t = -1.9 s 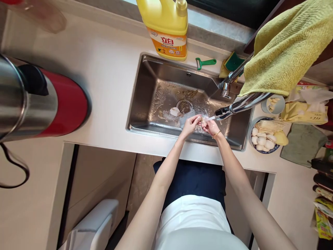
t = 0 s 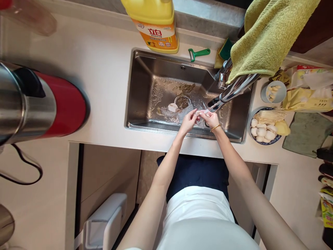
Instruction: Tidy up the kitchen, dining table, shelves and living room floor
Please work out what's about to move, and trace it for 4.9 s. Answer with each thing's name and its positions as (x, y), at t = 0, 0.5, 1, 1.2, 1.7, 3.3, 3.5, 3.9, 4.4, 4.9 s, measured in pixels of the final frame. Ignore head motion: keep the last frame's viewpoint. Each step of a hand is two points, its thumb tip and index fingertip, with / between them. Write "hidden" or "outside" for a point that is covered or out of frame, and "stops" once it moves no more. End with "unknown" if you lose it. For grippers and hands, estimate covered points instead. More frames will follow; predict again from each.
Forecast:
black-handled kitchen scissors: (207, 122) (207, 122) (199, 110) (200, 113) (202, 118) (212, 123) stops
raw shrimp: (200, 112) (193, 117) (188, 115) (185, 113) (192, 111) (201, 113) (201, 113) (199, 117) (202, 111) (202, 113)
left hand: (200, 113)/(200, 111) (193, 112)/(191, 114) (189, 111)/(188, 112) (186, 110)/(185, 112) (194, 110)/(192, 112) (201, 109)/(206, 112) (202, 113)/(204, 112) (200, 119)/(202, 117) (200, 113)/(202, 111) (200, 116)/(201, 118)
right hand: (198, 113)/(199, 115) (202, 121)/(202, 119) (203, 121)/(205, 121) (202, 125)/(206, 124) (203, 132)/(209, 131) (217, 151)/(219, 149) (214, 145)/(215, 146) (213, 154)/(212, 152) (200, 108)/(201, 109) (199, 112)/(202, 113)

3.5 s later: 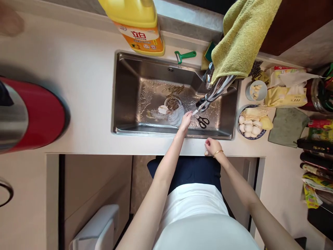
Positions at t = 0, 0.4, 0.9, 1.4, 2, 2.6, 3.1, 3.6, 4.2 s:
left hand: (192, 113)/(194, 113) (191, 119)/(193, 117) (190, 113)/(192, 112) (190, 116)/(192, 118) (189, 114)/(191, 115) (188, 117)/(191, 116) (190, 115)/(192, 116) (193, 118)/(193, 119) (190, 117)/(190, 118)
right hand: (207, 144)/(207, 145) (206, 153)/(205, 151) (190, 109)/(191, 110) (189, 113)/(192, 114) (192, 109)/(194, 110) (188, 118)/(192, 115) (191, 118)/(194, 115) (193, 118)/(194, 114) (194, 118)/(191, 114)

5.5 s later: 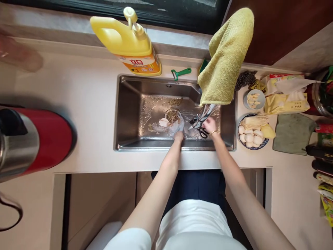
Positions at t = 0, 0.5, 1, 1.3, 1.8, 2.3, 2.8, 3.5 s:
raw shrimp: hidden (185, 126) (185, 125) (186, 126) (189, 127) (189, 128) (190, 130) (187, 126)

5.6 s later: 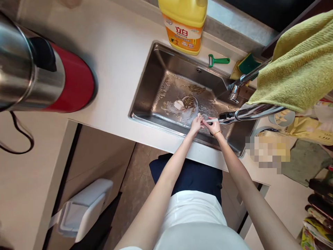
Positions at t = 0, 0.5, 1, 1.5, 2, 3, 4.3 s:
black-handled kitchen scissors: hidden hidden hidden (213, 134) (215, 136) (210, 124) hidden
raw shrimp: (202, 120) (195, 120) (194, 118) (198, 121) (201, 124) (202, 116) (207, 120)
left hand: (202, 114)/(204, 119) (198, 118)/(198, 122) (196, 118)/(195, 118) (200, 122)/(199, 122) (204, 125)/(202, 126) (206, 116)/(205, 116) (205, 119)/(205, 120)

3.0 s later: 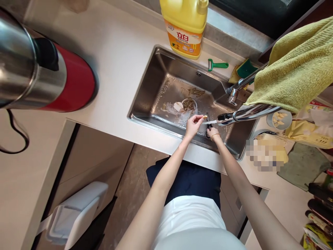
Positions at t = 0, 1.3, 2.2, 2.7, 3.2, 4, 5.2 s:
black-handled kitchen scissors: (209, 126) hidden (200, 115) stops
raw shrimp: (201, 117) (206, 121) (203, 121) (204, 122) (207, 122) (206, 124) (207, 121)
left hand: (205, 118)/(204, 117) (204, 121)/(204, 122) (203, 120)/(204, 121) (202, 120)/(205, 121) (205, 122)/(207, 122) (203, 123)/(204, 125) (204, 118)/(205, 120)
right hand: (207, 127)/(206, 129) (205, 124)/(207, 124) (201, 125)/(204, 122) (204, 125)/(206, 122) (205, 124)/(208, 121) (207, 124)/(209, 124) (205, 122)/(206, 121)

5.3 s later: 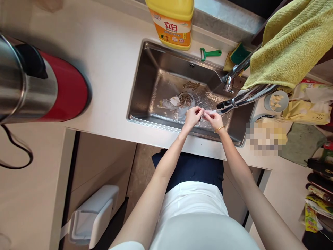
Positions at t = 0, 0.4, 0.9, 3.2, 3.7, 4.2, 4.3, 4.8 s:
left hand: (203, 110)/(204, 112) (201, 110)/(203, 110) (205, 116)/(205, 117) (191, 110)/(191, 110) (203, 116)/(206, 113) (207, 113)/(208, 117) stops
right hand: (203, 115)/(204, 113) (204, 112)/(205, 111) (207, 116)/(205, 115) (201, 108)/(204, 108) (203, 109)/(205, 117) (207, 110)/(209, 113) (208, 110)/(210, 114) (207, 114)/(208, 117)

